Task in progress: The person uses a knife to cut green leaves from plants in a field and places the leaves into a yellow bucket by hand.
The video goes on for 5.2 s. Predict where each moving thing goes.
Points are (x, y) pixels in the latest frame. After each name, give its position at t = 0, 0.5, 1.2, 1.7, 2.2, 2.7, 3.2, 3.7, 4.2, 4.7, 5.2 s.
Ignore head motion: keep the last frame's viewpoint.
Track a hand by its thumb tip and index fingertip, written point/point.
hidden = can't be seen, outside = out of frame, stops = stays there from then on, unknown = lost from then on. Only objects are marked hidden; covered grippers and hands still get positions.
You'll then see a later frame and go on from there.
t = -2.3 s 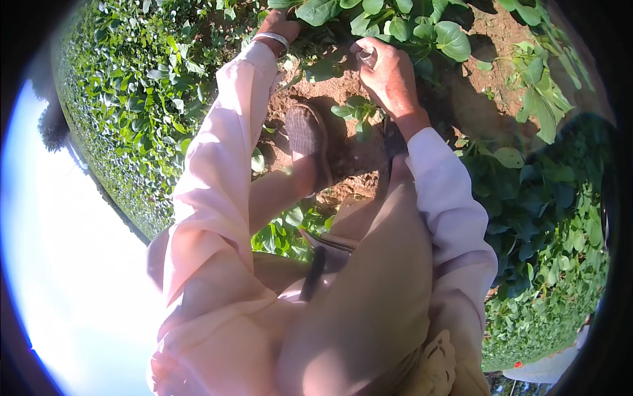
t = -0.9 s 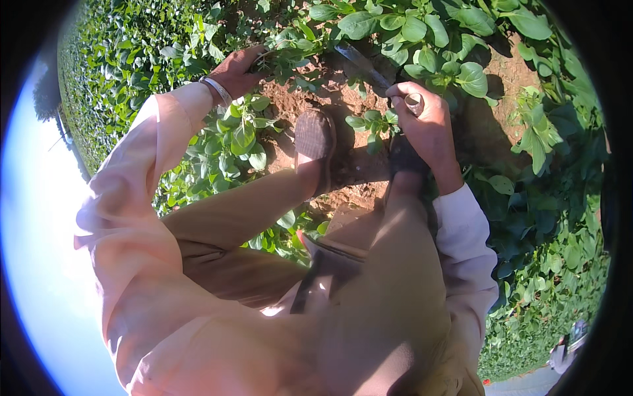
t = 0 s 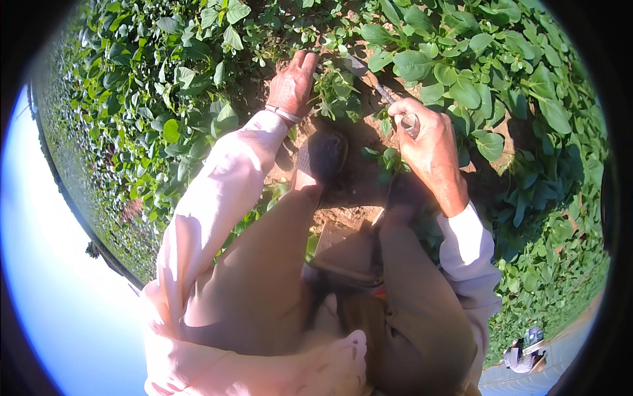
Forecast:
narrow-bladed weeding knife with wooden handle: (384, 94) (452, 95) (435, 107) (409, 73) (434, 65) (417, 39) (424, 33) (399, 31) (403, 37) (427, 49) (407, 45)
bunch of small-leaved green plants: (334, 91) (341, 74) (386, 78) (377, 47) (378, 27) (378, 24) (374, 12) outside outside (366, 2) outside
left hand: (310, 83)/(316, 59) (332, 72)/(335, 48) (381, 52)/(393, 41) (360, 21)/(377, 11) outside (361, 9)/outside (354, 8)/outside outside outside (356, 1)/outside outside
right hand: (401, 128)/(396, 113) (451, 108)/(447, 100) (423, 108)/(423, 98) (400, 74)/(402, 65) (427, 69)/(429, 64) (408, 41)/(409, 31) (417, 39)/(416, 31) (398, 47)/(398, 35) (399, 48)/(400, 38) (418, 45)/(418, 40) (404, 59)/(405, 49)

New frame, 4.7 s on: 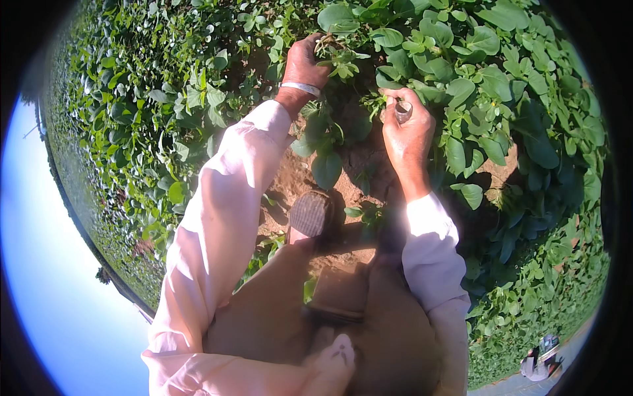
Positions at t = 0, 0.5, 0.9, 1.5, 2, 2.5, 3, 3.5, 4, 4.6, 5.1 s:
narrow-bladed weeding knife with wooden handle: (399, 104) (378, 104) (402, 123) (414, 131) (409, 106) (375, 82) (359, 49) (357, 40) (323, 28) (339, 31) (354, 53)
bunch of small-leaved green plants: (338, 57) (307, 35) (312, 69) (355, 120) (366, 71) (346, 68) (294, 17) (246, 31) (296, 33) (306, 35) (238, 26)
left hand: (328, 58)/(329, 39) (315, 38)/(315, 36) (320, 87)/(318, 74) (343, 99)/(359, 87) (353, 48)/(351, 47) (319, 55)/(329, 35) (289, 28)/(290, 17) (250, 37)/(254, 36) (283, 37)/(284, 16) (290, 15)/outside (235, 26)/(235, 25)
right hand: (389, 101)/(389, 96) (376, 120)/(376, 109) (395, 128)/(396, 120) (405, 130)/(404, 123) (399, 106)/(398, 96) (371, 94)/(372, 82) (358, 60)/(354, 55) (339, 47)/(335, 46) (317, 35)/(315, 26) (329, 35)/(327, 31) (352, 62)/(349, 52)

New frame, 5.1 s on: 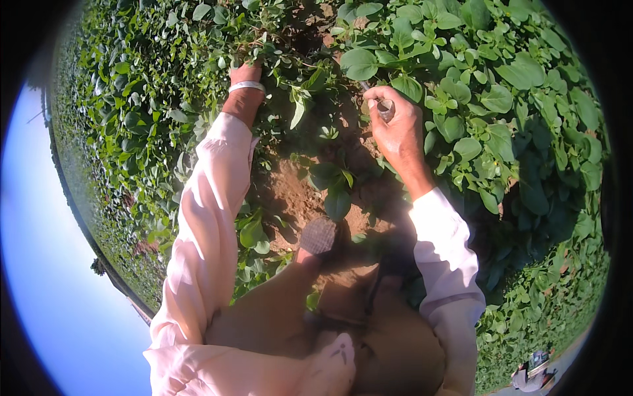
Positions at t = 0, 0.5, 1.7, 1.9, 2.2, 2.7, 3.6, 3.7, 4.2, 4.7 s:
narrow-bladed weeding knife with wooden handle: (374, 97) (387, 119) (404, 139) (377, 153) (361, 162) (365, 152) (348, 152) (343, 167) (326, 161) (329, 158)
bunch of small-leaved green plants: (257, 48) (248, 86) (272, 85) (230, 143) (281, 149) (316, 127) (295, 194) (292, 194) (297, 175) (283, 180)
left hand: (254, 48)/(254, 46) (259, 98)/(250, 76) (274, 94)/(278, 75) (236, 130)/(238, 112) (262, 180)/(263, 161) (301, 130)/(302, 106) (283, 194)/(283, 178) (281, 197)/(281, 181) (280, 176)/(288, 161) (271, 178)/(270, 156)
right hand: (370, 106)/(370, 97) (397, 142)/(396, 133) (411, 160)/(409, 152) (389, 177)/(388, 170) (376, 186)/(372, 176) (379, 178)/(377, 168) (374, 177)/(366, 168) (372, 192)/(360, 180) (345, 175)/(338, 170) (349, 183)/(342, 172)

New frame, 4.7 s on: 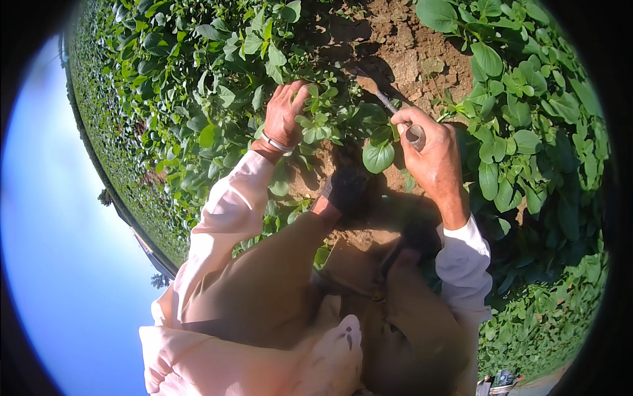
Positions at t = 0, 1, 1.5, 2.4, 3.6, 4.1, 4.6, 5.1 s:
narrow-bladed weeding knife with wooden handle: (387, 102) (354, 87) (324, 62) (332, 90) (402, 157) (362, 127) (336, 97) (331, 101)
bunch of small-leaved green plants: (322, 115) (315, 94) (298, 53) (304, 71) (369, 149) (323, 100) (319, 98) (319, 120)
left hand: (309, 111)/(314, 86) (296, 94)/(303, 71) (279, 68)/(277, 42) (283, 90)/(280, 60) (353, 149)/(361, 126) (311, 118)/(305, 82) (310, 112)/(304, 86) (299, 132)/(301, 105)
right hand: (402, 135)/(398, 122) (367, 109)/(362, 96) (332, 67)/(333, 66) (342, 101)/(341, 94) (410, 178)/(406, 165) (384, 162)/(375, 146) (347, 116)/(344, 105) (344, 118)/(336, 107)

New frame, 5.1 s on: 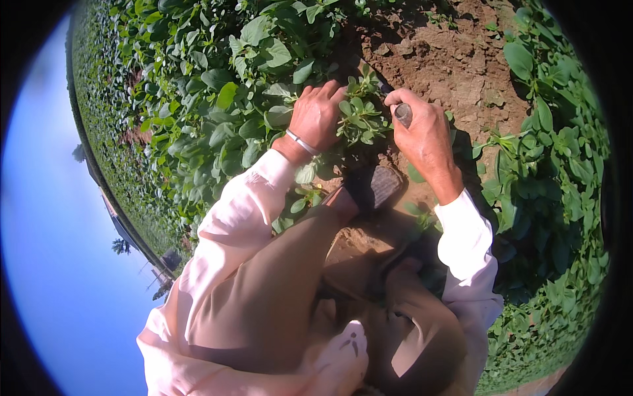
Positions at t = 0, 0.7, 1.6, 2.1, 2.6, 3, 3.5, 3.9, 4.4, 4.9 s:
narrow-bladed weeding knife with wooden handle: (390, 96) (390, 113) (354, 110) (376, 118) (371, 115) (370, 116) (354, 127) (360, 106) (358, 72) (347, 49)
bunch of small-leaved green plants: (361, 111) (356, 144) (325, 99) (333, 128) (345, 140) (345, 135) (317, 115) (314, 111) (319, 88) (334, 103)
left hand: (334, 119)/(346, 91) (335, 149)/(339, 122) (301, 107)/(303, 87) (309, 127)/(317, 110) (331, 144)/(340, 121) (327, 151)/(335, 115) (300, 131)/(295, 104) (305, 129)/(306, 96) (308, 102)/(296, 78) (316, 118)/(309, 100)
right hand: (398, 118)/(394, 104) (406, 142)/(402, 132) (352, 117)/(351, 108) (391, 152)/(385, 136) (385, 139)/(380, 125) (386, 143)/(379, 129) (368, 146)/(358, 132) (377, 134)/(371, 119) (367, 87)/(363, 77) (341, 56)/(342, 55)

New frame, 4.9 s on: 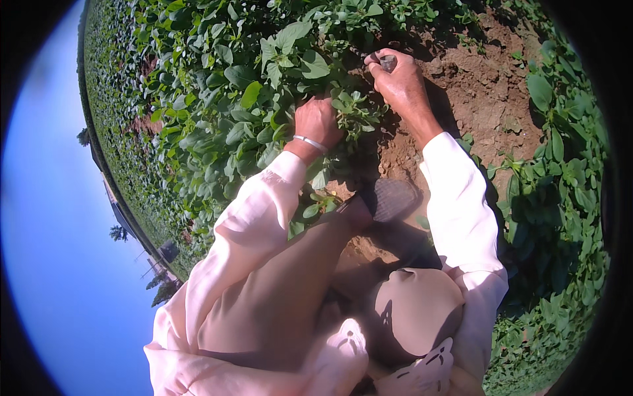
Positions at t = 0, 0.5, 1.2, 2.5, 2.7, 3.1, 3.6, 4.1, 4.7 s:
narrow-bladed weeding knife with wooden handle: (377, 60) (365, 70) (368, 73) (403, 60) (425, 76) (426, 49) (438, 59) (437, 54) (436, 62)
bunch of small-leaved green plants: (356, 112) (362, 115) (348, 96) (374, 54) (367, 46) (400, 38) (373, 12) (354, 25) (341, 32)
left hand: (336, 125)/(331, 107) (340, 130)/(336, 109) (321, 106)/(324, 71) (345, 61)/(357, 43) (336, 58)/(349, 31) (365, 41)/(384, 0) (359, 26)/(364, 5) (344, 26)/(347, 16) (322, 32)/(331, 12)
right hand: (371, 66)/(371, 65) (375, 80)/(375, 76) (362, 86)/(362, 78) (403, 69)/(402, 61) (429, 99)/(429, 86) (418, 57)/(419, 45) (438, 76)/(439, 64) (445, 75)/(442, 64) (448, 92)/(447, 79)

